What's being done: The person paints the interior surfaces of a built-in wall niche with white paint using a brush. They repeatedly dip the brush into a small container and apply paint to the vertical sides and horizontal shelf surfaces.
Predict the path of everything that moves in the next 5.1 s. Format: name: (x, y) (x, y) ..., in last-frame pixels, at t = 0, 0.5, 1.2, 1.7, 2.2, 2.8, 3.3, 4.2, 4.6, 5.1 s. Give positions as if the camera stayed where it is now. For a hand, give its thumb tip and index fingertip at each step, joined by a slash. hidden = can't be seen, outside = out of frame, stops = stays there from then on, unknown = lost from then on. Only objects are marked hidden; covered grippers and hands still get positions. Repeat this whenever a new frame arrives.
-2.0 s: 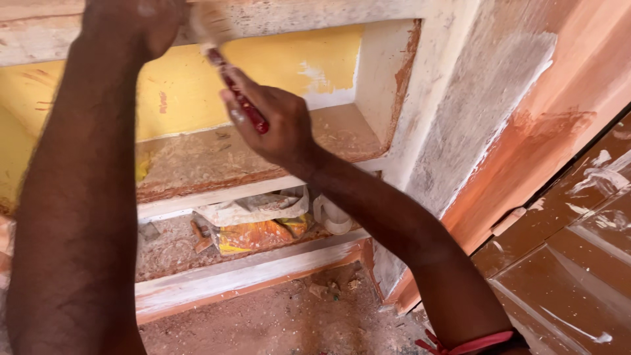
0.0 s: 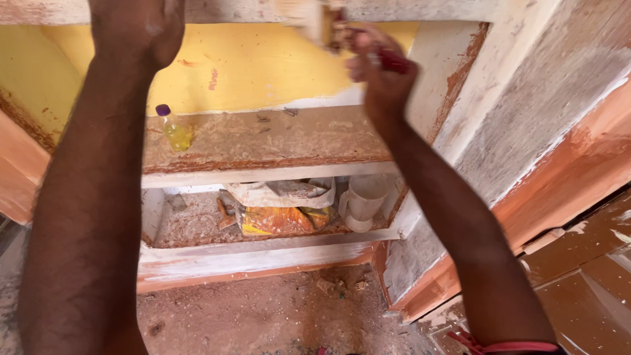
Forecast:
paintbrush with dark red handle: (343, 35) (518, 40) (374, 48) (599, 56) (490, 99) (514, 107) (468, 126) (387, 207) (374, 194) (367, 195)
right hand: (364, 45)/(363, 30) (508, 56)/(521, 37) (393, 58)/(390, 41) (597, 70)/(612, 50) (469, 121)/(484, 109) (495, 138)/(518, 119) (453, 154)/(470, 134) (389, 223)/(391, 209) (373, 198)/(371, 192) (362, 199)/(366, 193)

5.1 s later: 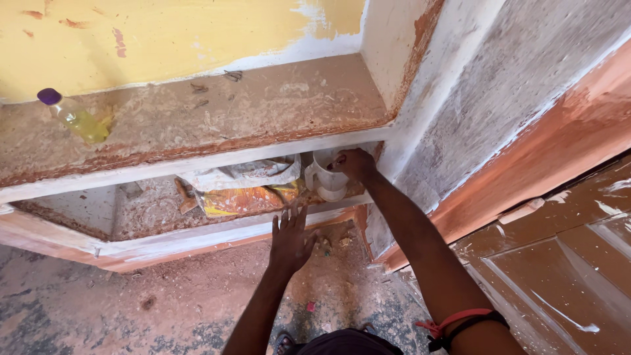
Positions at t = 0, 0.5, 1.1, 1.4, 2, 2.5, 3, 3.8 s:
paintbrush with dark red handle: (335, 163) (351, 164) (373, 172) (380, 168) (371, 171) (390, 179) (365, 178) (335, 171)
left hand: (317, 231)/(303, 204) (321, 230)/(306, 203) (311, 193)/(311, 170) (313, 192)/(309, 170) (313, 192)/(309, 169) (315, 193)/(307, 170) (372, 199)/(372, 172) (341, 179)/(343, 173)
right hand: (330, 168)/(334, 160) (353, 171)/(353, 161) (380, 184)/(379, 172) (389, 176)/(389, 167) (389, 170)/(381, 174) (410, 183)/(402, 186) (383, 184)/(375, 188) (378, 165)/(382, 145)

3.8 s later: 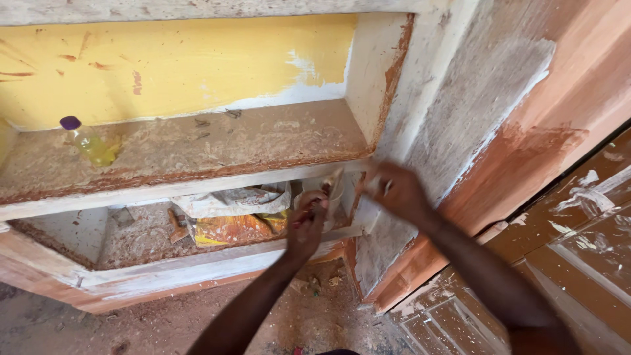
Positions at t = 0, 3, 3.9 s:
paintbrush with dark red handle: (320, 196) outside (138, 36)
left hand: (326, 203)/(328, 198) outside (143, 50)/(151, 44)

